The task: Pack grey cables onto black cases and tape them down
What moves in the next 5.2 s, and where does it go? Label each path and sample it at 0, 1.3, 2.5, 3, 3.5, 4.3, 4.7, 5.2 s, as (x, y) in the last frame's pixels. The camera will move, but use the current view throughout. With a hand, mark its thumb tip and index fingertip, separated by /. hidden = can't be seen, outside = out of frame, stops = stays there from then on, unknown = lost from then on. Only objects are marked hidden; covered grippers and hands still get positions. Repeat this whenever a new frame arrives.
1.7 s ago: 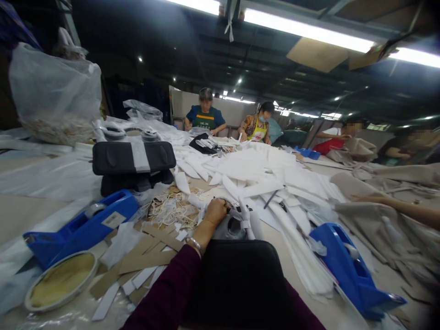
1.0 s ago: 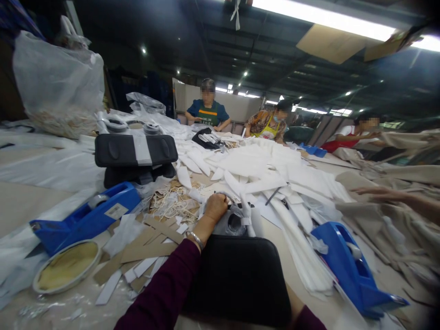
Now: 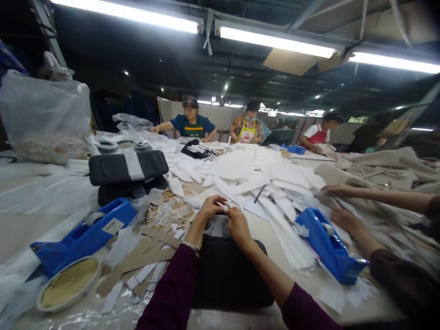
translucent plastic strip: (224, 210) (220, 207) (223, 237) (222, 251) (220, 253) (220, 261) (220, 265) (219, 293)
left hand: (224, 211)/(226, 202) (220, 209)/(221, 201) (221, 205)/(225, 203) (223, 213)/(226, 209) (222, 212)/(226, 212) (222, 245)/(232, 243) (217, 291)/(230, 274) (219, 294)/(231, 281)
right hand: (232, 220)/(225, 216) (223, 212)/(225, 213) (228, 240)/(217, 240) (228, 264)/(215, 261) (225, 273)/(212, 269) (213, 308)/(212, 281) outside outside

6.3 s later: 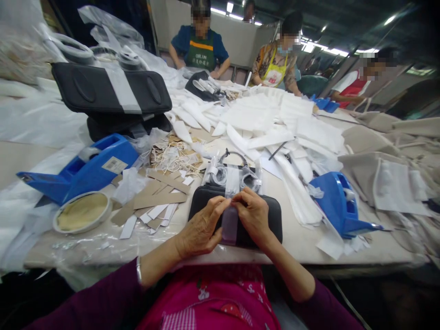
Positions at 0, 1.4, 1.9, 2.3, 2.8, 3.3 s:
translucent plastic strip: (231, 204) (234, 200) (234, 201) (234, 202) (234, 203) (232, 216)
left hand: (220, 229)/(231, 204) (224, 225)/(239, 215) unknown
right hand: (237, 201)/(234, 206) (400, 208)/(388, 211) (407, 222)/(395, 214) (383, 247)/(380, 249) (262, 207)/(265, 216) (229, 191)/(232, 196)

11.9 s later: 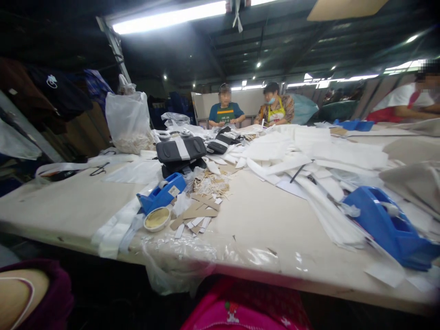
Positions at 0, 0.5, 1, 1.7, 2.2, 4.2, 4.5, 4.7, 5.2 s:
long white foam piece: (261, 171) (261, 171) (261, 171) (260, 164) (259, 163) hidden hidden hidden hidden

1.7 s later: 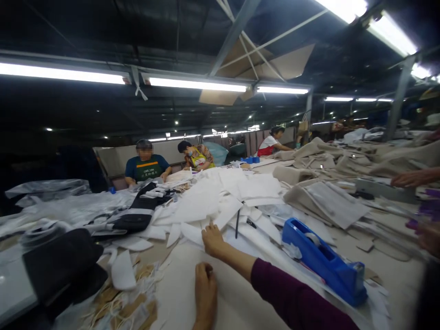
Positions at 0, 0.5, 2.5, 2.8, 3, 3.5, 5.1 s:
left hand: (209, 276)/(212, 272) (210, 273)/(215, 269) (214, 269)/(217, 268) (214, 269)/(218, 269) unknown
right hand: (207, 244)/(205, 236) (197, 244)/(196, 237) (252, 181)/(250, 173) (255, 184)/(253, 177) (251, 195)/(253, 186) (250, 196)/(250, 191) unknown

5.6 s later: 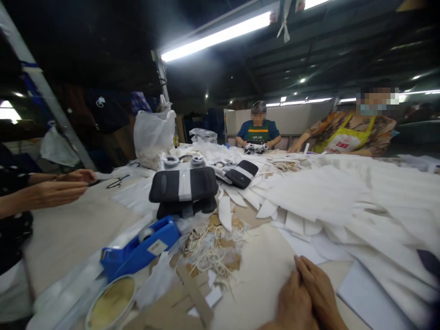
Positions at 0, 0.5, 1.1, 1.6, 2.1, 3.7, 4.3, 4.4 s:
curved white foam piece: (225, 211) (225, 211) (225, 211) (232, 208) (294, 229) hidden hidden hidden
pile of string and cardboard scraps: (213, 249) (213, 249) (213, 249) (213, 249) (220, 246) (227, 251) (270, 298) outside
left hand: (319, 309)/(309, 267) outside (187, 275)/(196, 249) (214, 227)/(217, 216) (234, 213)/(227, 204) (212, 245)/(212, 217) (249, 264)/(265, 234) (269, 287)/(285, 253)
right hand: (297, 258)/(296, 266) (294, 274)/(287, 270) (231, 248)/(224, 236) (245, 221)/(241, 216) (320, 239)/(313, 235) unknown

